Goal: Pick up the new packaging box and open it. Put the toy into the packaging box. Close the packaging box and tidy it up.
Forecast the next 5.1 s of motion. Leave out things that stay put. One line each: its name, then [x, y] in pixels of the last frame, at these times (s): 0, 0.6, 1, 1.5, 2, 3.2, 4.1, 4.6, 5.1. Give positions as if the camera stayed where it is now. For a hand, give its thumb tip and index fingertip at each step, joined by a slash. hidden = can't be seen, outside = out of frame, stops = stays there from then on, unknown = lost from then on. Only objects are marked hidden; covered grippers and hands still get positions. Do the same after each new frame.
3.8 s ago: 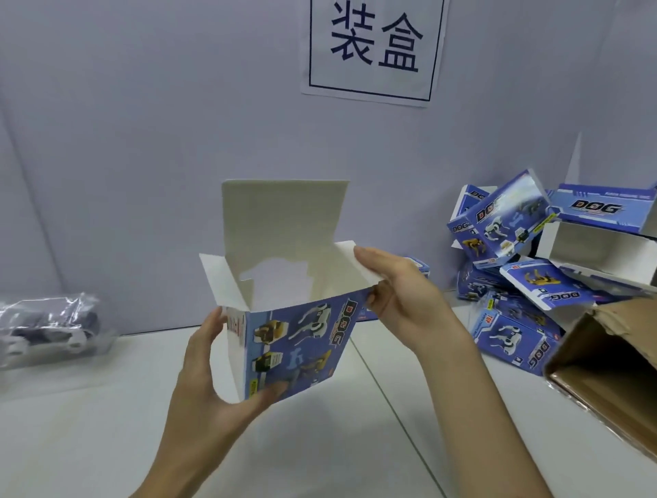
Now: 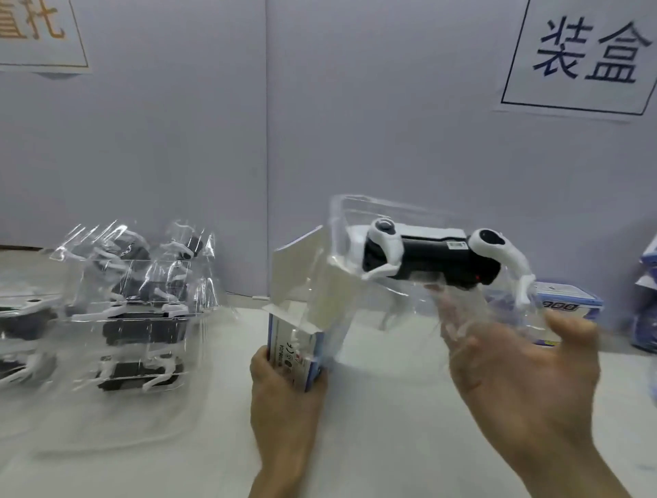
blue DOG toy packaging box: hidden [344, 333] [350, 334] [373, 351] [419, 378] [453, 407] [456, 407] [446, 414] [456, 412]
robot dog toy in clear plastic tray: hidden [463, 332] [455, 345] [412, 332] [423, 324] [440, 353] hidden hidden hidden

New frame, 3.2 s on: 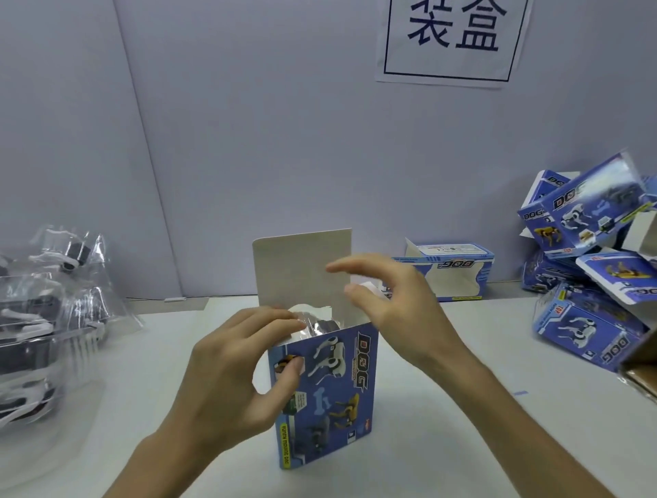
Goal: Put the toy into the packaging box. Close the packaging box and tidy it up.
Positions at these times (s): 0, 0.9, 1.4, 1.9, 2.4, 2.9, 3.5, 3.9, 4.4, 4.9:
blue DOG toy packaging box: [323, 380] [326, 380] [320, 388] [319, 385] [315, 390] [312, 391] stops
left hand: [306, 362]/[305, 332] [394, 384]/[381, 288] [327, 377]/[359, 325] [311, 364]/[316, 347] [310, 394]/[315, 381] [312, 410]/[312, 407] [309, 416]/[310, 413] [295, 406]/[302, 406] [307, 417]/[309, 403] [276, 352]/[280, 323]
right hand: [342, 283]/[327, 272] [363, 309]/[350, 290] [289, 241]/[285, 270] [291, 315]/[262, 294] [292, 331]/[256, 312] [285, 328]/[249, 313] [296, 330]/[257, 318] [292, 327]/[253, 314] [329, 341]/[325, 330] [349, 368]/[327, 331]

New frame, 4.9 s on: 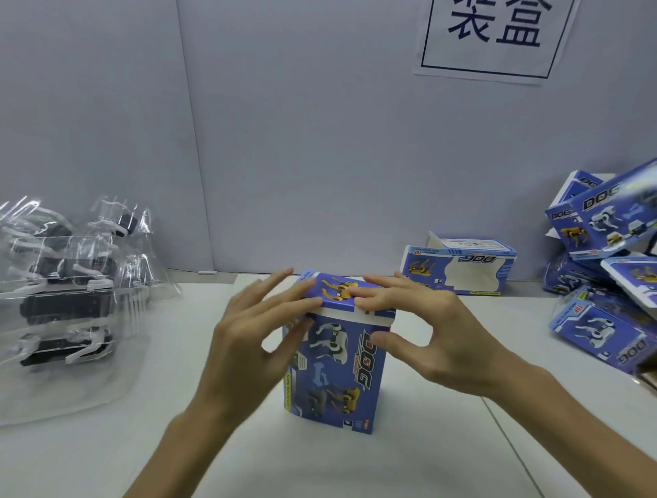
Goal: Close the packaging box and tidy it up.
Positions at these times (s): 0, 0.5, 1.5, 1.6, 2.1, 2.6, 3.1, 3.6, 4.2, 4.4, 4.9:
left hand: [310, 315]/[314, 291] [337, 333]/[345, 311] [338, 335]/[348, 311] [336, 334]/[341, 308] [328, 336]/[329, 317] [323, 337]/[324, 312] [322, 334]/[324, 320] [292, 320]/[278, 281] [324, 333]/[287, 272] [322, 334]/[285, 274] [310, 324]/[314, 303]
right hand: [373, 334]/[356, 301] [383, 312]/[363, 297] [308, 291]/[323, 297] [293, 292]/[293, 281] [288, 293]/[286, 300] [294, 292]/[304, 296] [283, 288]/[302, 294] [294, 297]/[303, 302] [287, 306]/[304, 309] [303, 309]/[315, 314] [350, 328]/[353, 300]

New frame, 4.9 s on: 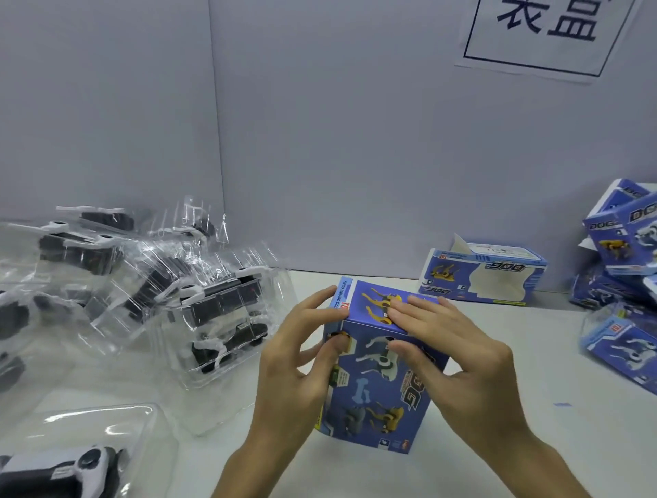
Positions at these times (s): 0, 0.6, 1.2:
blue DOG toy packaging box: [382, 365] [452, 397] outside
left hand: [344, 334]/[352, 313] [473, 472]/[491, 367] [442, 490]/[445, 407]
right hand: [389, 342]/[392, 310] [543, 347]/[499, 358] outside

